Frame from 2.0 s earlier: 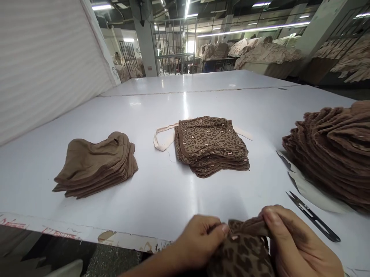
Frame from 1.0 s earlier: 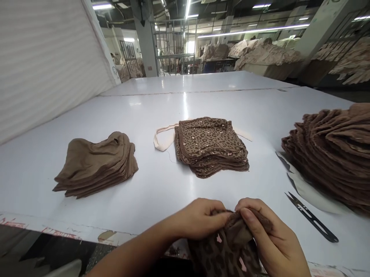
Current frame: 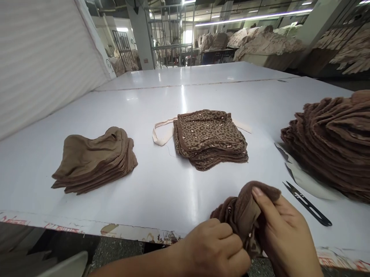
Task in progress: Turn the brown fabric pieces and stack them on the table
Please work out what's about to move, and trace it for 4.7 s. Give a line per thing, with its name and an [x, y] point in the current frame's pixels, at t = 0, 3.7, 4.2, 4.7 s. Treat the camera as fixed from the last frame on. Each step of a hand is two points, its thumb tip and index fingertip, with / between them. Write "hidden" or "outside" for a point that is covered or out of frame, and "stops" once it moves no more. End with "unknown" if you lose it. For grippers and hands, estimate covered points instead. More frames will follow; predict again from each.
brown and leopard-print fabric piece: [243, 219] [204, 252] [222, 251] [240, 246]
left hand: [245, 254]/[232, 259] [213, 225]/[202, 226] [197, 221]/[191, 234] [235, 264]/[220, 266]

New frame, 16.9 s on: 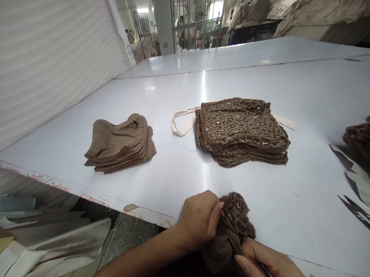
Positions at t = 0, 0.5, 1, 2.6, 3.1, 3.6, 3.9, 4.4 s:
brown and leopard-print fabric piece: [230, 232] [226, 223] [225, 230] [228, 225] [237, 230] [233, 233] [228, 216] [234, 222]
left hand: [219, 204]/[217, 215] [249, 232]/[219, 214] [216, 207]/[205, 221] [229, 217]/[224, 214] [240, 249]/[225, 225] [217, 232]/[216, 240] [214, 222]/[222, 225] [217, 246]/[214, 248]

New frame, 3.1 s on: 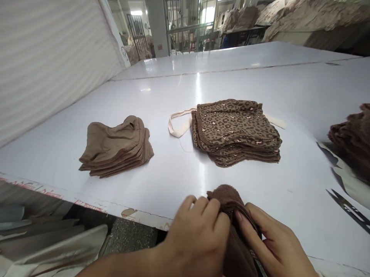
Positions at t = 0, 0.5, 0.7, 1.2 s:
brown and leopard-print fabric piece: [236, 229] [232, 233] [226, 216] [232, 222]
left hand: [240, 248]/[223, 225] [216, 232]/[216, 240] [213, 222]/[221, 225] [217, 246]/[214, 249]
right hand: [236, 217]/[242, 232] [246, 210]/[254, 226] [250, 206]/[255, 215] [244, 209]/[240, 217]

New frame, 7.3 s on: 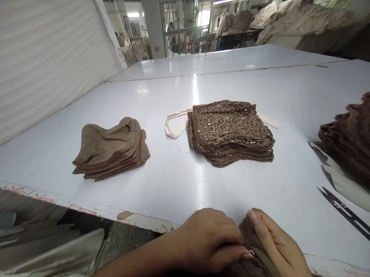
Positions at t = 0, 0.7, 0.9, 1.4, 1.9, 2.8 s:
brown and leopard-print fabric piece: [251, 252] [234, 247] [228, 247] [265, 253] [263, 250] [254, 243]
left hand: [258, 262]/[237, 258] [226, 232]/[220, 240] [223, 214]/[229, 220] [236, 275]/outside [262, 268]/[244, 255] [244, 239]/[238, 240]
right hand: [251, 217]/[256, 241] [247, 245]/[245, 249] [238, 232]/[240, 252] [263, 212]/[257, 216] [248, 209]/[244, 209] [244, 203]/[241, 205]

